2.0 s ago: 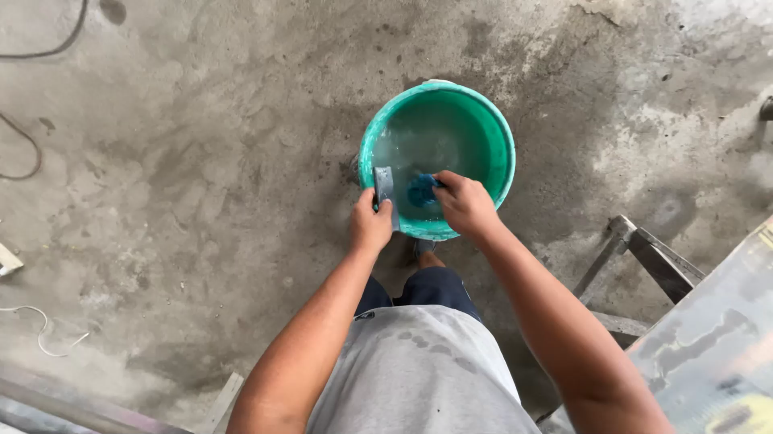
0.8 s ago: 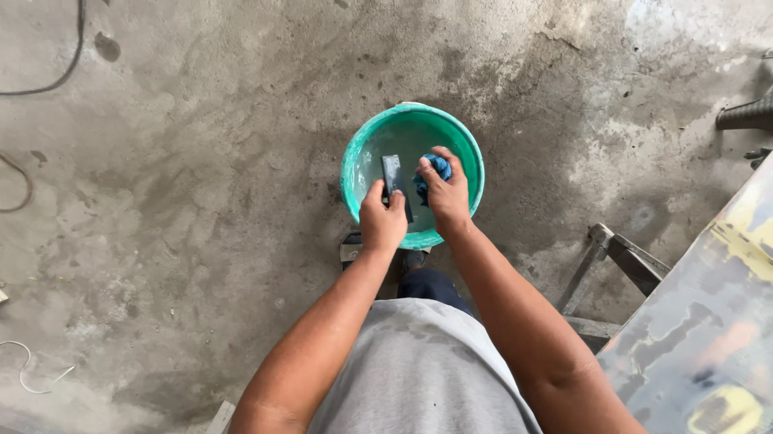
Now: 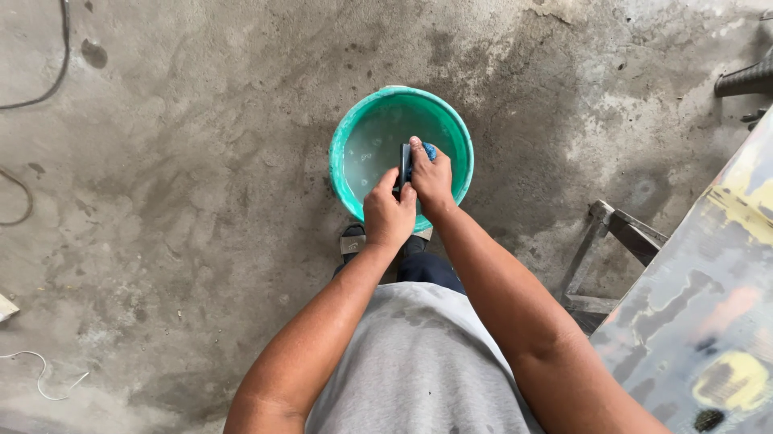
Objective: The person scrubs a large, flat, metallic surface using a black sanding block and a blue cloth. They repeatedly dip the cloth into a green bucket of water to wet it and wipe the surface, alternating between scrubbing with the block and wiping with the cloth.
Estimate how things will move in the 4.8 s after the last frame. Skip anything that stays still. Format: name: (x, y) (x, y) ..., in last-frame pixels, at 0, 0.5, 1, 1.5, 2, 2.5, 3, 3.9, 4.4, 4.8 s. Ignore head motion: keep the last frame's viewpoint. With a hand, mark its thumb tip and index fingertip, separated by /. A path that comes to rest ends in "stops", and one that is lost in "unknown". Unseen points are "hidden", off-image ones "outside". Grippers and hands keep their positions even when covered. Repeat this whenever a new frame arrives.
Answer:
black sanding block: (405, 171) (408, 166) (391, 220) (436, 373) (495, 420) (515, 391) (553, 415) (652, 387) (692, 386) (655, 370)
blue cloth: (423, 157) (426, 154) (419, 215) (473, 386) outside (610, 408) (574, 374) (588, 343) (629, 358) (623, 344)
left hand: (411, 186)/(405, 169) (411, 179)/(406, 167) (394, 226)/(392, 213) (436, 378)/(441, 368) (496, 424)/(500, 416) (516, 395)/(520, 386) (547, 420)/(550, 409) (598, 345)/(595, 321) (624, 365)/(636, 342) (649, 368)/(636, 342)
right hand: (414, 140)/(410, 160) (423, 135)/(416, 154) (421, 216)/(425, 189) (483, 392)/(490, 374) outside outside (556, 410)/(553, 407) (653, 384)/(657, 373) (698, 385)/(702, 378) (664, 370)/(660, 360)

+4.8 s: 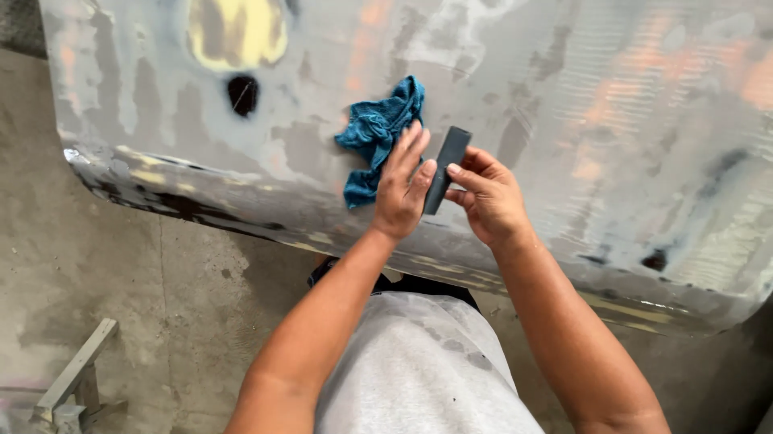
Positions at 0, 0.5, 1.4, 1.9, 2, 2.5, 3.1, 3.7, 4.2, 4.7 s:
black sanding block: (446, 170) (292, 151) (296, 130) (307, 115) (298, 104) (447, 89) (517, 53) outside (396, 38) outside
blue cloth: (380, 135) (378, 121) (346, 13) outside (380, 43) (683, 36) (645, 51) (654, 44) (621, 51) (622, 59)
left hand: (429, 167)/(414, 131) (291, 156)/(282, 141) (296, 136)/(286, 122) (307, 123)/(297, 106) (298, 114)/(287, 94) (440, 112)/(444, 86) (508, 68)/(525, 45) (439, 22)/outside (420, 54)/(397, 28) (496, 14)/outside
right hand: (456, 165)/(455, 150) (350, 171)/(358, 125) (334, 102)/(328, 40) (382, 61)/outside (364, 130)/(367, 72) (627, 54)/(697, 27) (606, 54)/(664, 23) (599, 61)/(658, 33) (596, 73)/(638, 31) (584, 79)/(631, 31)

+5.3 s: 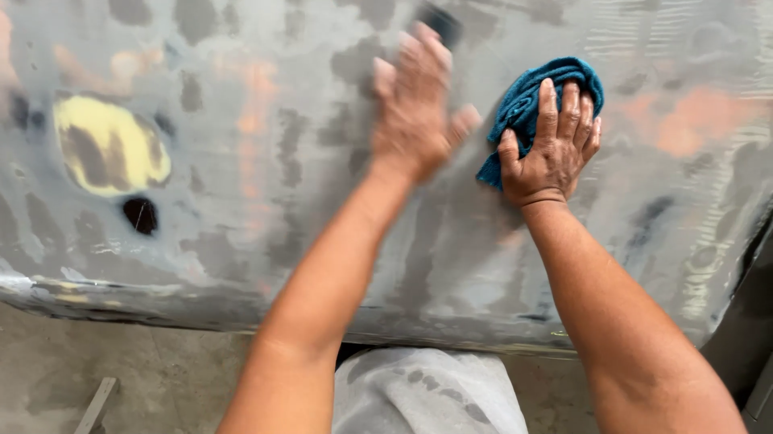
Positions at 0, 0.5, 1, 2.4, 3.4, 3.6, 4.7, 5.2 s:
black sanding block: (425, 46) (352, 143) (358, 133) (421, 315) (399, 229) (360, 219) (501, 238) (492, 233)
blue cloth: (541, 115) (542, 103) (530, 92) (612, 239) stops
left hand: (479, 112)/(435, 43) (407, 182)/(359, 135) (417, 171)/(365, 124) (447, 350)/(436, 299) (445, 264)/(420, 217) (416, 233)/(371, 196) (510, 285)/(519, 229) (501, 275)/(506, 218)
right hand: (505, 134)/(549, 81) (512, 120)/(552, 67) (498, 109)/(539, 54) (547, 267)/(591, 237) (544, 266)/(588, 236) (542, 264)/(585, 236) (548, 265)/(591, 239) (546, 266)/(589, 242)

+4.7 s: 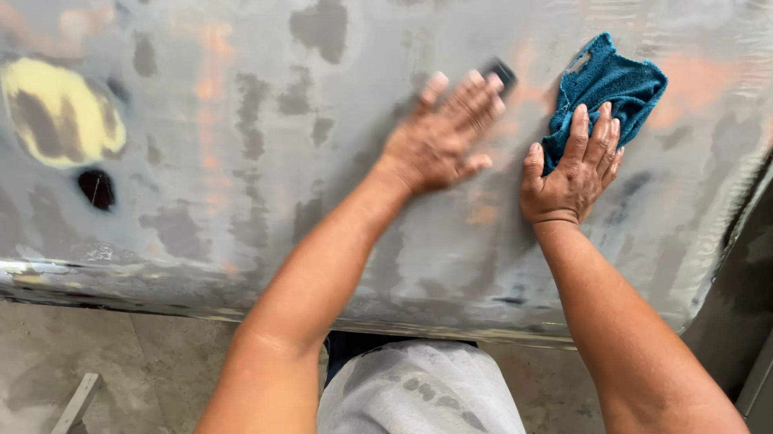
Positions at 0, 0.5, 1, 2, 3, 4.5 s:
black sanding block: (472, 96) (463, 98) (345, 125) (288, 112) (307, 112) (251, 164)
blue cloth: (604, 99) (601, 103) (605, 113) (608, 114) (609, 117) (333, 149)
left hand: (491, 164)/(497, 100) (482, 159)/(481, 92) (383, 167)/(352, 113) (364, 191)/(333, 150) (319, 103)/(286, 71) (270, 185)/(264, 157)
right hand: (535, 147)/(581, 107) (533, 150)/(580, 113) (543, 154)/(590, 118) (552, 157)/(598, 120) (553, 156)/(599, 123) (357, 211)/(332, 175)

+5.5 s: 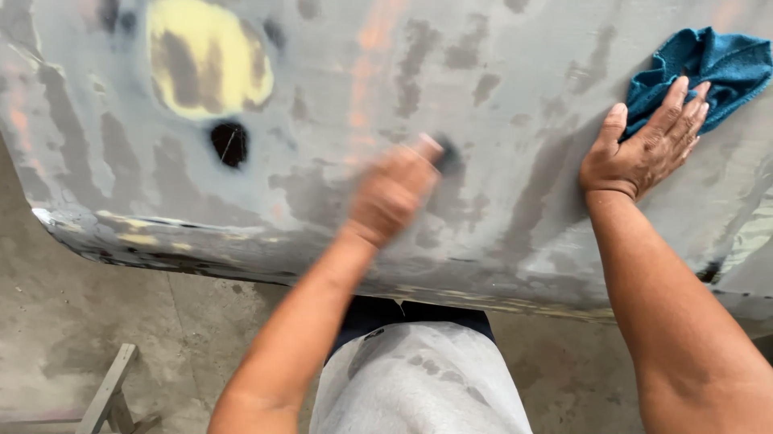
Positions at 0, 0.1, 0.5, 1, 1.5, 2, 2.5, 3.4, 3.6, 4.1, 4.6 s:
black sanding block: (419, 169) (326, 108) (434, 183) (498, 177) (516, 196) (506, 238) (455, 257) (245, 205) (279, 213) (330, 182) (318, 177)
blue cloth: (693, 82) (697, 86) (698, 87) (707, 86) (706, 93) (707, 93) (703, 80) (490, 248) (577, 248) (560, 195) (571, 185)
left hand: (423, 181)/(429, 170) (363, 126)/(361, 114) (431, 183)/(441, 173) (502, 173)/(491, 166) (510, 203)/(519, 200) (494, 239)/(502, 234) (453, 264)/(460, 257) (261, 205)/(244, 194) (293, 211)/(282, 200) (355, 189)/(356, 178) (345, 184)/(342, 172)
right hand: (623, 109)/(689, 81) (622, 109)/(686, 82) (627, 114)/(692, 83) (627, 110)/(698, 83) (621, 116)/(690, 86) (622, 112)/(689, 86) (627, 106)/(694, 76) (480, 283)/(486, 249) (540, 260)/(578, 234) (511, 185)/(557, 147) (521, 169)/(572, 135)

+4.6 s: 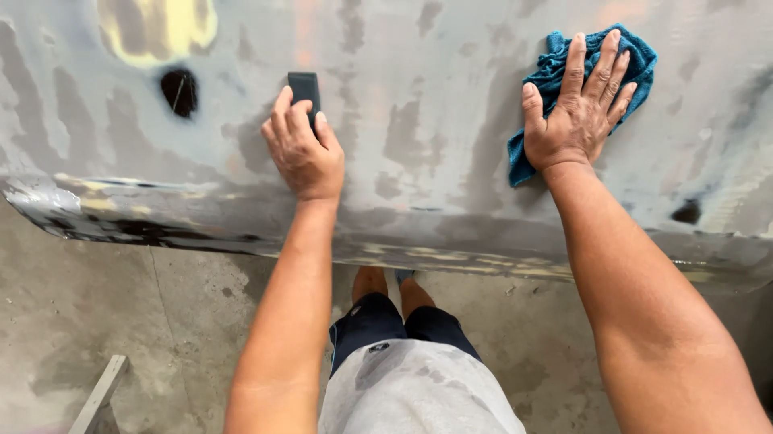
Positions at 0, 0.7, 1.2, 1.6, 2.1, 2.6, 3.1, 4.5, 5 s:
black sanding block: (306, 108) (456, 176) (442, 142) (299, 91) (297, 85) (365, 157) (365, 157) (365, 157) (365, 173)
blue cloth: (585, 94) (580, 81) (591, 85) (622, 88) (626, 87) (628, 92) (627, 92) (623, 102) (620, 104)
left hand: (338, 122)/(333, 110) (455, 178)/(463, 168) (445, 148)/(449, 126) (322, 101)/(307, 86) (318, 99)/(308, 85) (389, 64)/(349, 3) (406, 81)/(368, 11) (414, 43)/outside (381, 182)/(369, 146)
right hand: (527, 86)/(580, 36) (525, 79)/(575, 26) (537, 86)/(585, 35) (566, 90)/(624, 39) (573, 90)/(630, 38) (571, 96)/(630, 44) (567, 94)/(625, 43) (564, 103)/(618, 54) (565, 106)/(617, 58)

